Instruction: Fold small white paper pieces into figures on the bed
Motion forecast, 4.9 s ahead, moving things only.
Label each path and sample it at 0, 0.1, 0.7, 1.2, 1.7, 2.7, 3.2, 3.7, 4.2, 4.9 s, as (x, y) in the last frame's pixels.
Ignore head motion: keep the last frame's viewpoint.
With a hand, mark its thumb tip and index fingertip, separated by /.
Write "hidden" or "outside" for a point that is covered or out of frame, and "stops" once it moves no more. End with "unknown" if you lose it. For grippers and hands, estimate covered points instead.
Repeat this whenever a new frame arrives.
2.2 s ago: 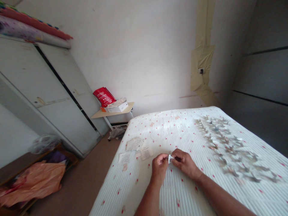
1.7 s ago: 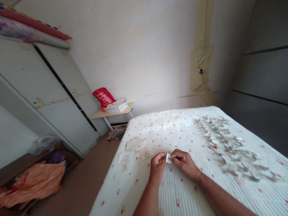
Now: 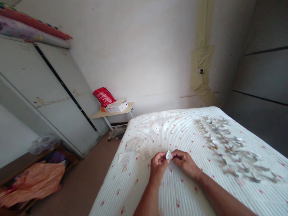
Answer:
right hand: (172, 159)/(170, 159) (173, 159)/(170, 160) (171, 159)/(170, 161) (172, 161)/(170, 163) (171, 158)/(172, 161) (171, 157)/(174, 160) (173, 157)/(172, 152) stops

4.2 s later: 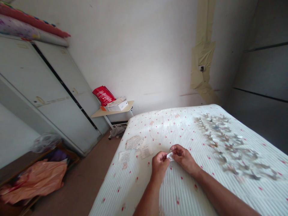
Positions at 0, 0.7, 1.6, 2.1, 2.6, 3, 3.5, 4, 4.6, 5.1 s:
small white printed paper piece: (170, 156) (171, 157) (173, 160) (174, 159) (173, 158) (173, 157) (172, 157) (176, 159) (173, 160) (170, 161)
left hand: (171, 159)/(170, 158) (171, 161)/(170, 159) (170, 163)/(172, 162) (171, 161)/(172, 162) (170, 162)/(170, 161) (168, 162)/(170, 160) (167, 163)/(170, 160) (171, 159)/(172, 158) (168, 160)/(169, 162) (164, 162)/(170, 159)
right hand: (171, 155)/(172, 151) (172, 159)/(170, 150) (180, 161)/(175, 157) (180, 161)/(175, 157) (179, 158)/(178, 158) (180, 159)/(179, 158) (180, 159)/(179, 158) (182, 161)/(181, 162) (180, 161)/(180, 164) (176, 158)/(174, 162)

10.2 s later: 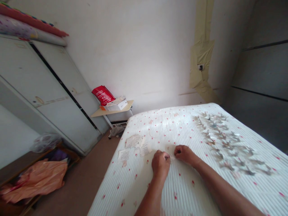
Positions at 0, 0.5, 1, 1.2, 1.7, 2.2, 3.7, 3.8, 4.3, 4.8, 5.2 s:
small white printed paper piece: (172, 156) (171, 158) (172, 158) (171, 158) (170, 156) (169, 157) (169, 160) stops
left hand: (167, 158)/(169, 158) (167, 158)/(169, 158) (166, 159)/(169, 158) (166, 159)/(169, 158) (168, 160)/(168, 155) (166, 159)/(167, 159) (165, 162)/(169, 163) (165, 162)/(169, 163) (165, 163)/(172, 164) (162, 166)/(172, 167) (164, 166)/(172, 166)

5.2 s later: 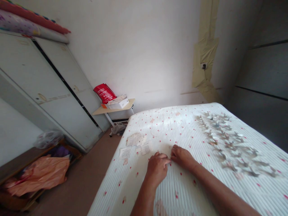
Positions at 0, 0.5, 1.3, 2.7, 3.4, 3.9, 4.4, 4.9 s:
left hand: (165, 165)/(173, 165) (168, 164)/(172, 167) (170, 165)/(172, 164) (170, 162)/(170, 163) (172, 165)/(171, 158) (169, 164)/(172, 165) stops
right hand: (174, 155)/(174, 158) (174, 156)/(174, 157) (176, 156)/(174, 157) (176, 155)/(170, 156) (176, 159)/(171, 160) (176, 160)/(173, 163) (174, 158)/(173, 162) (174, 157)/(174, 161)

